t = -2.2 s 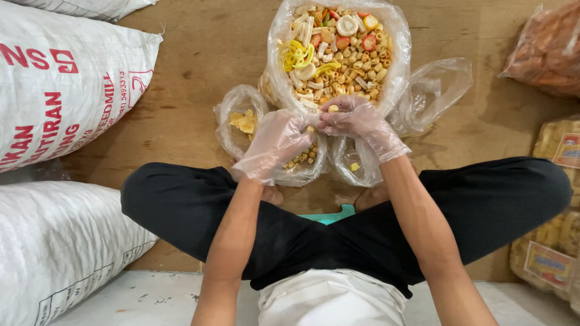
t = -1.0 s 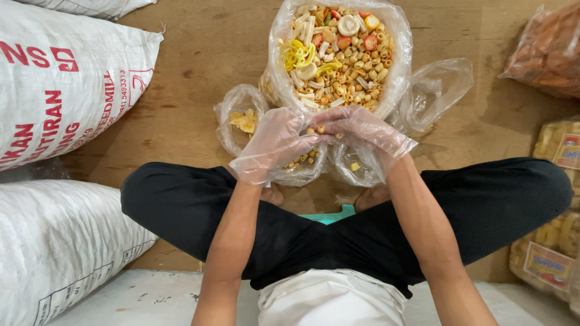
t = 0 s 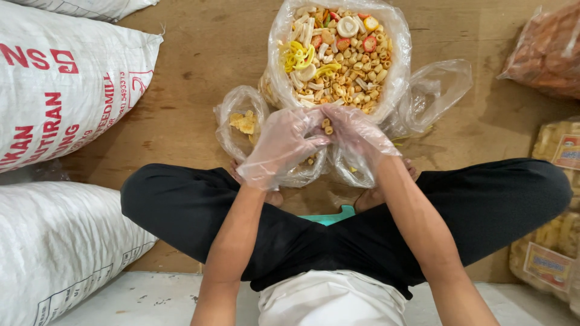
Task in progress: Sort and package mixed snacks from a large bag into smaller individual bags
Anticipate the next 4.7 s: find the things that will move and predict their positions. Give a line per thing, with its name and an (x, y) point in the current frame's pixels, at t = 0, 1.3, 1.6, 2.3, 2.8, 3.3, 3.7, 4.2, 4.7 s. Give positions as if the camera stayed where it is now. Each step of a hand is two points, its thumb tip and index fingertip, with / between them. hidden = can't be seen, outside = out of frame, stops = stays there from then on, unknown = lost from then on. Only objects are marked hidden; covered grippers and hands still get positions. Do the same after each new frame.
white stick snack: hidden hidden hidden hidden hidden hidden hidden (443, 87) (419, 109)
left hand: (335, 137)/(322, 130) (307, 135)/(299, 138) (315, 133)/(321, 119) (321, 131)/(317, 126) (322, 132)/(317, 138) (276, 139)/(278, 132) (320, 107)/(316, 121) (353, 113)/(357, 123) (360, 119)/(350, 128)
right hand: (319, 112)/(312, 116) (350, 101)/(357, 88) (349, 98)/(349, 87) (338, 102)/(339, 98) (314, 126)/(306, 123) (347, 96)/(359, 84) (332, 107)/(340, 99) (457, 90)/(455, 83) (400, 128)/(405, 132)

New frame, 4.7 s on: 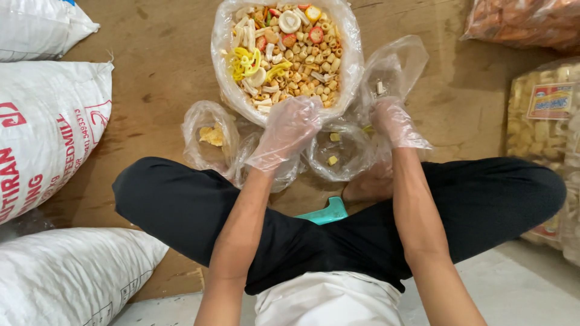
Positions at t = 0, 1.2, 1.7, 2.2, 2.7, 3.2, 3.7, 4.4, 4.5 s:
short white snack piece: hidden hidden (310, 91) (377, 80) hidden hidden hidden hidden hidden
left hand: (320, 118)/(312, 128) (284, 104)/(275, 112) (316, 85)/(306, 92) (294, 102)/(287, 97) (277, 112)/(275, 112) (274, 111)/(267, 106) (316, 101)/(309, 93) (268, 106)/(266, 107) (266, 109)/(263, 112)
right hand: (370, 113)/(377, 116) (318, 112)/(318, 106) (312, 111)/(312, 82) (367, 86)/(371, 77) (370, 86)/(377, 80) (351, 86)/(350, 73) (318, 104)/(317, 93) (356, 88)/(355, 77) (343, 92)/(340, 83)

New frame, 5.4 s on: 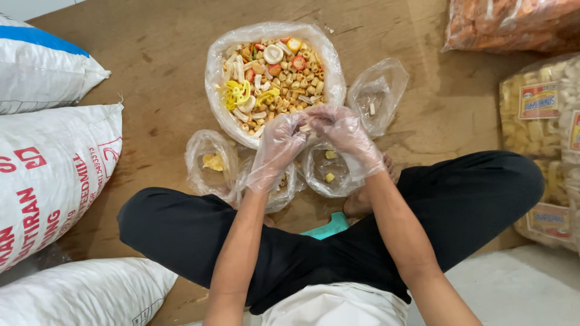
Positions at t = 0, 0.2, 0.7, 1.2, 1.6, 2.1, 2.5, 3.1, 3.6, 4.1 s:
white stick snack: hidden hidden hidden (313, 97) (305, 116) (350, 95) hidden hidden hidden hidden
white stick snack: hidden hidden hidden hidden hidden hidden hidden (263, 113) (368, 91) hidden
left hand: (318, 134)/(315, 130) (322, 138)/(322, 128) (307, 104)/(304, 106) (309, 105)/(303, 111) (307, 127)/(302, 128) (279, 130)/(271, 114) (250, 123)/(220, 117) (261, 113)/(262, 117) (274, 120)/(268, 116) (261, 126)/(260, 130)
right hand: (309, 125)/(304, 114) (311, 131)/(309, 119) (364, 107)/(367, 94) (335, 108)/(335, 94) (311, 124)/(302, 107) (348, 107)/(347, 95) (383, 93)/(382, 85) (315, 111)/(315, 93) (364, 93)/(368, 82) (348, 104)/(349, 89)

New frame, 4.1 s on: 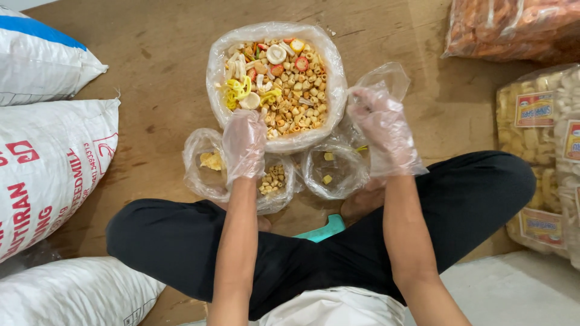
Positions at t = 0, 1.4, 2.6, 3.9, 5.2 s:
left hand: (262, 126)/(260, 130) (260, 138)/(260, 142) (263, 140)/(263, 148) (288, 137)/(286, 138) (272, 135)/(268, 141)
right hand: (351, 107)/(351, 92) (334, 116)/(342, 96) (324, 126)/(321, 112) (310, 122)/(307, 112) (317, 118)/(319, 107)

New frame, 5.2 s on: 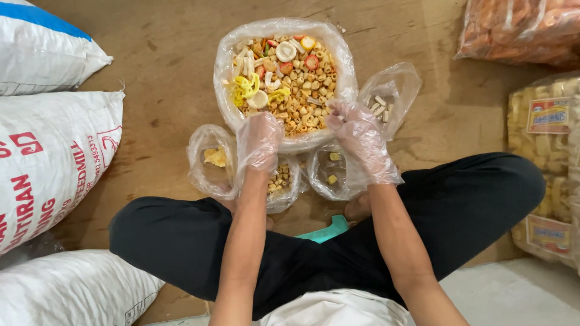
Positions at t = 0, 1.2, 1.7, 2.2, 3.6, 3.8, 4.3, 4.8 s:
long white stick snack: hidden hidden hidden hidden (340, 107) (381, 94) hidden hidden
left hand: (278, 133)/(274, 139) (303, 114)/(299, 123) (309, 114)/(308, 117) (318, 110)/(310, 116) (343, 111)/(328, 114) (291, 84)/(283, 85) (280, 88)/(275, 92) (320, 139)/(304, 135)
right hand: (326, 117)/(329, 106) (329, 123)/(332, 121) (392, 104)/(397, 100) (354, 109)/(358, 100) (349, 108)/(346, 102) (386, 99)/(384, 89) (394, 98)/(404, 82) (318, 126)/(313, 113)

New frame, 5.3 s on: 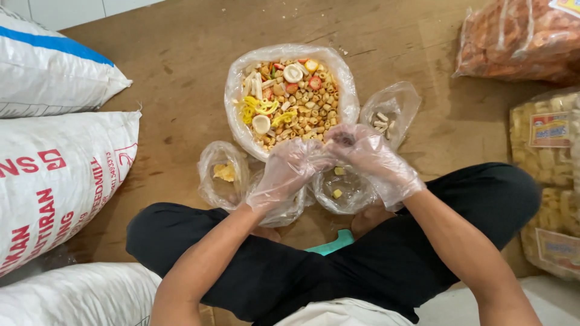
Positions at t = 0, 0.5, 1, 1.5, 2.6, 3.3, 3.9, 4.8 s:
white stick snack: (358, 120) (403, 97) hidden hidden hidden hidden hidden hidden
left hand: (326, 159)/(315, 161) (273, 130)/(271, 137) (282, 133)/(275, 135) (304, 160)/(297, 157) (266, 132)/(268, 140) (275, 136)/(277, 144) (293, 144)/(295, 137) (274, 132)/(275, 135)
right hand: (328, 155)/(325, 141) (402, 100)/(401, 93) (372, 116)/(369, 102) (339, 160)/(343, 147) (368, 137)/(367, 124) (346, 150)/(339, 134) (382, 125)/(377, 112) (350, 127)/(347, 124)

